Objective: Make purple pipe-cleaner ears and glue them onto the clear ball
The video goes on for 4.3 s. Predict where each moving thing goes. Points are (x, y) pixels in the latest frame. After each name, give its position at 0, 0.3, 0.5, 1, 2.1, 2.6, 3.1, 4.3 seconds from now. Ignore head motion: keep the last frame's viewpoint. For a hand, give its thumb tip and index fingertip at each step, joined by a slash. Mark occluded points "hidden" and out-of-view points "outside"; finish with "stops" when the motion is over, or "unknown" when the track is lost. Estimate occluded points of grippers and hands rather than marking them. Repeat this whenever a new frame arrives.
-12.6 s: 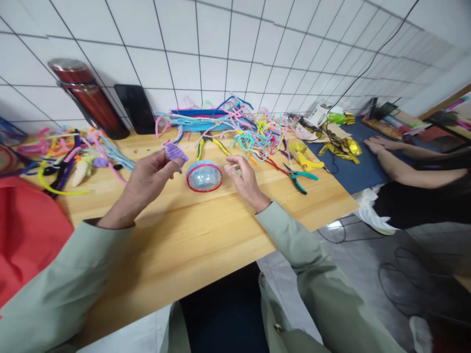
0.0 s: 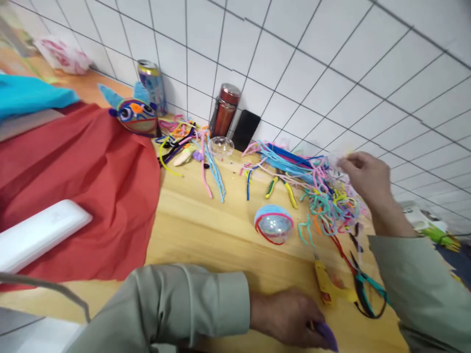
purple pipe-cleaner ear: (327, 335) (324, 335) (324, 331) (326, 339) (320, 334) (274, 258) (277, 249) (285, 226)
yellow hot glue gun: (328, 285) (328, 285) (328, 285) (328, 285) (328, 285) (328, 285) (319, 268) (332, 248)
clear plastic half ball: (336, 163) (237, 138) (217, 140) (215, 146) stops
left hand: outside/(323, 345) outside/(314, 339) outside/(313, 339) outside/(312, 341) (328, 347)/(314, 339) (289, 271)/(272, 251) (292, 261)/(274, 250) (297, 234)/(279, 233)
right hand: (336, 163)/(334, 164) (247, 144)/(245, 147) (227, 145)/(226, 146) (237, 174)/(241, 174) (333, 242)/(327, 236) (347, 287)/(337, 267) (339, 286)/(322, 260) (319, 261)/(304, 247)

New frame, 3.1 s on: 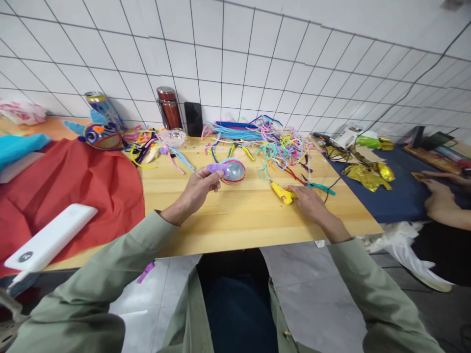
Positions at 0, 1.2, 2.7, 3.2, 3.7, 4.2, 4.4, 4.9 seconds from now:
purple pipe-cleaner ear: (216, 169) (222, 161) (231, 170) (238, 183) (245, 204) (243, 201) (250, 198) (250, 198)
yellow hot glue gun: (284, 194) (264, 165) (259, 165) (262, 166) (267, 161) (275, 157) (276, 156) (279, 165)
left hand: (228, 172)/(223, 176) (229, 158)/(226, 167) (237, 171)/(233, 178) (245, 185)/(244, 188) (249, 206)/(249, 208) (245, 203)/(245, 198) (262, 191)/(259, 183) (283, 183)/(278, 182)
right hand: (301, 199)/(287, 189) (259, 175)/(253, 175) (255, 173)/(249, 177) (254, 175)/(250, 174) (260, 169)/(252, 168) (270, 163)/(259, 167) (273, 162)/(262, 165) (304, 181)/(303, 175)

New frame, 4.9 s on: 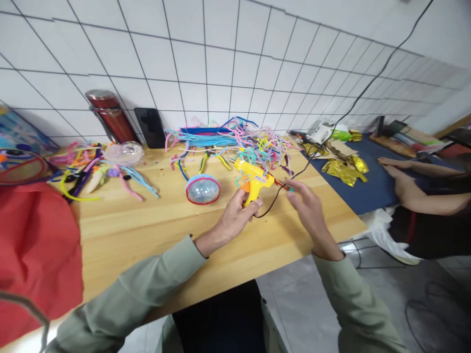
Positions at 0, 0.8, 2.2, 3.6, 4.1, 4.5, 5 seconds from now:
yellow hot glue gun: (255, 178) (267, 181) (274, 191) (274, 201) (276, 204) (275, 203) (280, 210)
teal-handled pliers: (290, 190) (324, 210) (295, 212) (297, 211) (298, 212) (298, 212) (306, 210)
left hand: (262, 201)/(257, 197) (279, 194)/(272, 198) (290, 204)/(277, 212) (285, 216)/(271, 222) (286, 219)/(276, 223) (286, 219)/(275, 224) (288, 227)/(285, 226)
right hand: (285, 191)/(284, 183) (337, 216)/(331, 211) (311, 217)/(301, 209) (312, 212)/(302, 208) (314, 213)/(305, 210) (314, 213)/(304, 211) (321, 210)/(314, 208)

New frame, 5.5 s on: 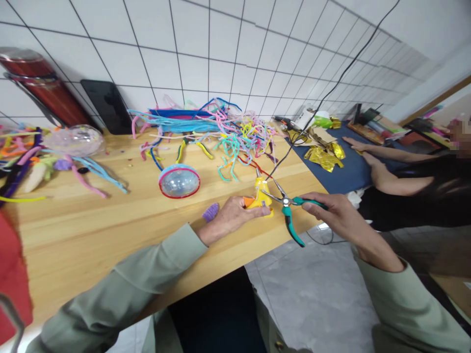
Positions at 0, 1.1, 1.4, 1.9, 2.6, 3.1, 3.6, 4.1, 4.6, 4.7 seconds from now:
yellow hot glue gun: (262, 195) (263, 198) (263, 195) (262, 196) (264, 193) (268, 214) (271, 211) (277, 190) stops
teal-handled pliers: (288, 203) (289, 199) (288, 200) (286, 200) (297, 187) (332, 195) (331, 210) (312, 221) (247, 214) (242, 215)
left hand: (271, 210)/(262, 216) (270, 213)/(265, 215) (271, 213)/(263, 215) (272, 213)/(263, 215) (259, 203)/(252, 207) (259, 198)/(260, 200) (256, 206)/(260, 201) (260, 228)/(259, 220) (207, 232)/(208, 237) (203, 230)/(204, 236)
right hand: (301, 203)/(294, 202) (301, 200)/(294, 200) (299, 202)/(293, 202) (298, 200)/(291, 200) (308, 190)/(302, 190) (341, 203)/(337, 200) (341, 217)/(336, 216) (316, 225)/(312, 226) (257, 221)/(256, 216) (251, 222)/(249, 217)

